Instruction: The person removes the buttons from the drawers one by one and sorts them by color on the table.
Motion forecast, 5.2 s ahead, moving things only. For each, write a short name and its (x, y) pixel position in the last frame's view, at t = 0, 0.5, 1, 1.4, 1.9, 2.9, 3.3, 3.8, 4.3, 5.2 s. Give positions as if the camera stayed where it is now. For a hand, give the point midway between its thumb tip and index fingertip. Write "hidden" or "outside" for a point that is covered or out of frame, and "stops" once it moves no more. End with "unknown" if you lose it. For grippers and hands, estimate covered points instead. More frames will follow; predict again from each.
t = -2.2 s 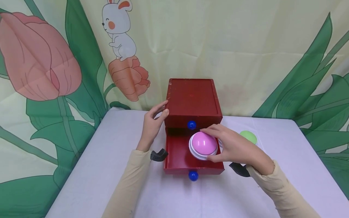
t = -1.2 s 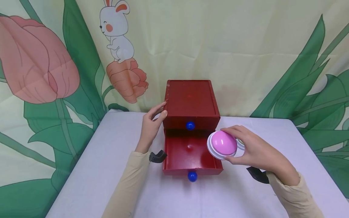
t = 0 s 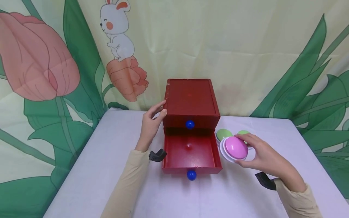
pink button with white base: (235, 149) (232, 153) (230, 156) stops
right hand: (236, 152) (234, 154) (232, 157) (230, 159) (230, 158) (231, 152) (229, 152) (222, 157) (217, 167) (204, 181)

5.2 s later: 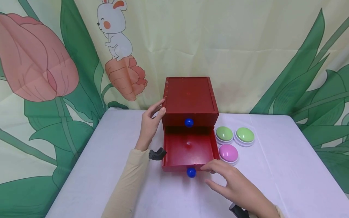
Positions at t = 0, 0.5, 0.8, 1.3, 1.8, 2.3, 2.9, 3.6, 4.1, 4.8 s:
red drawer with blue knob: (191, 156) (191, 156) (191, 156) (191, 156) (191, 155) (191, 154) (190, 150) (190, 147) (189, 143) (189, 137)
right hand: (203, 178) (199, 180) (196, 180) (191, 179) (193, 180) (192, 179) (195, 173) (191, 166) (190, 161) (188, 149)

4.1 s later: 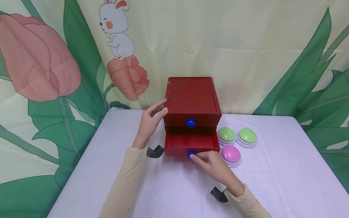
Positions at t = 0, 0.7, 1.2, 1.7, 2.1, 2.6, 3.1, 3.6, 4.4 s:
red drawer with blue knob: (191, 144) (190, 138) (190, 134) (190, 131) stops
right hand: (192, 162) (190, 150) (189, 143) (190, 139) (190, 139) (196, 141) (194, 145) (191, 146) (190, 148)

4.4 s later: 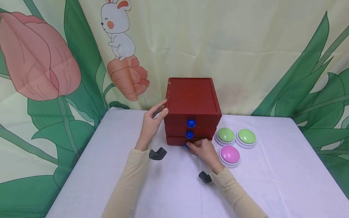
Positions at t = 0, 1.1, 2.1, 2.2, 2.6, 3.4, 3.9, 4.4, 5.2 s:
red drawer with blue knob: (187, 142) (188, 149) (189, 156) (189, 156) (188, 157) (187, 160) stops
right hand: (190, 148) (190, 159) (189, 168) (189, 169) (189, 171) (194, 168) (197, 156) (194, 148) (188, 147)

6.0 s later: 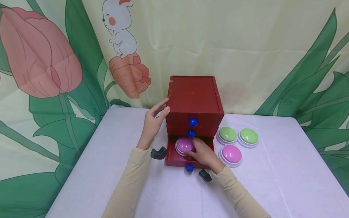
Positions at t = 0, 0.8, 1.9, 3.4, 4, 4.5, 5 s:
pink button with white base: (185, 146) (186, 147) (193, 150) (228, 150) (237, 153) (243, 153) (250, 152)
right hand: (189, 145) (189, 145) (196, 150) (232, 150) (240, 153) (248, 153) (255, 153)

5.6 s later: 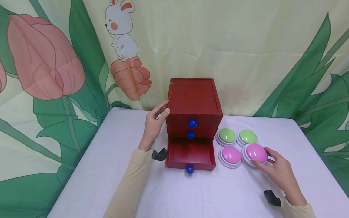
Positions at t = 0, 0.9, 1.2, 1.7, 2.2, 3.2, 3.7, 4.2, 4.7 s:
right hand: (261, 155) (261, 159) (261, 158) (261, 152) (255, 148) (227, 157) (214, 164) (208, 171) (203, 173)

